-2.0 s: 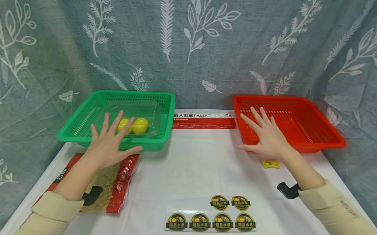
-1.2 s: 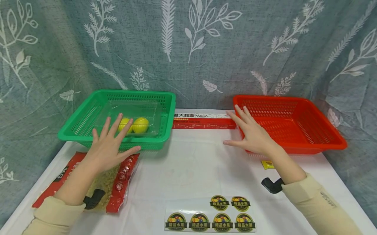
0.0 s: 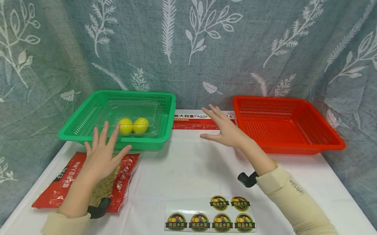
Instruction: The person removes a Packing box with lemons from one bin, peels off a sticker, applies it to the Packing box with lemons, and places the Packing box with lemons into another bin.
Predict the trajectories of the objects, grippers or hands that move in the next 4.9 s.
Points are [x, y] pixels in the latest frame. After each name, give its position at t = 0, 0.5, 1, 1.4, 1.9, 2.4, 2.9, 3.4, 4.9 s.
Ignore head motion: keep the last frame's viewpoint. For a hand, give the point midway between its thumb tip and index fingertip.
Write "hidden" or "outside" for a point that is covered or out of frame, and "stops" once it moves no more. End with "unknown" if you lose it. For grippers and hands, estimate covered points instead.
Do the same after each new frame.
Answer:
left hand: [118, 134] [113, 134] [112, 136] [106, 136] [104, 135] [96, 135] [95, 140] [101, 139] [101, 141]
right hand: [194, 122] [186, 122] [177, 122] [170, 124] [160, 124] [153, 125] [149, 126] [146, 128] [136, 125]

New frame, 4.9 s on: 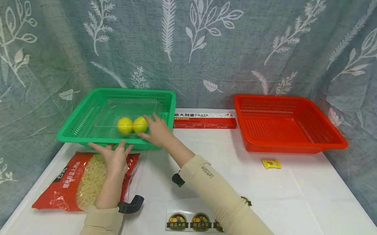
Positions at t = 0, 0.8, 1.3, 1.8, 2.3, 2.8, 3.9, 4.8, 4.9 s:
right hand: [136, 124] [135, 123] [138, 120] [138, 120] [138, 120] [139, 118] stops

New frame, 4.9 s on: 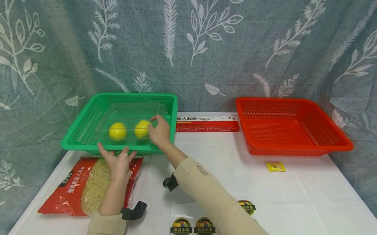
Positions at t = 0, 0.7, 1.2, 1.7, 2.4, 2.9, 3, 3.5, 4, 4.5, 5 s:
clear plastic box with two lemons: [131, 122] [130, 119] [133, 119] [135, 118] [142, 116] [151, 117] [152, 118] [164, 121] [178, 124] [188, 124] [200, 127]
right hand: [145, 122] [148, 118] [152, 116] [157, 116] [169, 113] [178, 115] [181, 116] [192, 120] [205, 124] [217, 126] [227, 130]

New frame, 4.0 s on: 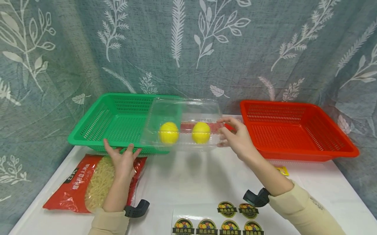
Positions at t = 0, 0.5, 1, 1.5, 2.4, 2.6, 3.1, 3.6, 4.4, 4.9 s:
clear plastic box with two lemons: [184, 124] [194, 125] [205, 128] [210, 137] [213, 152] [212, 155] stops
right hand: [210, 125] [222, 127] [233, 132] [240, 142] [240, 158] [238, 161] [237, 162] [235, 163] stops

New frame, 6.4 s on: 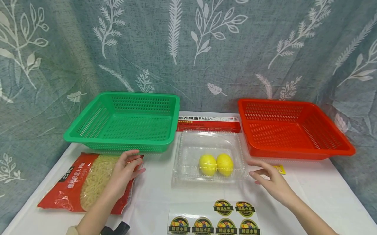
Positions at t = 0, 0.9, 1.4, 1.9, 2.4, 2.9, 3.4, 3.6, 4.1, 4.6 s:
left hand: [135, 153] [167, 177] [187, 195] [195, 200] [200, 204] [201, 206] stops
right hand: [238, 166] [231, 186] [222, 194] [217, 197] [216, 198] [215, 201] [215, 204] [215, 203] [216, 201] [216, 200]

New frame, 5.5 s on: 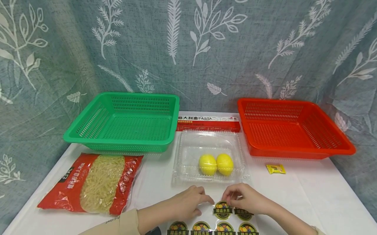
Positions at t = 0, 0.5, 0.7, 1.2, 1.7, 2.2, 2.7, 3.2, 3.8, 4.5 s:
round black and gold fruit sticker: [223, 210] [224, 210] [224, 211] [224, 210] [224, 207] [222, 205] [220, 202] [218, 200] [215, 187] [215, 176]
left hand: [199, 207] [199, 206] [199, 206] [200, 204] [202, 201] [204, 202] [203, 198] [202, 196] [198, 185] [199, 174]
right hand: [217, 201] [218, 200] [219, 201] [218, 200] [219, 197] [217, 195] [216, 192] [216, 190] [218, 186] [217, 177]

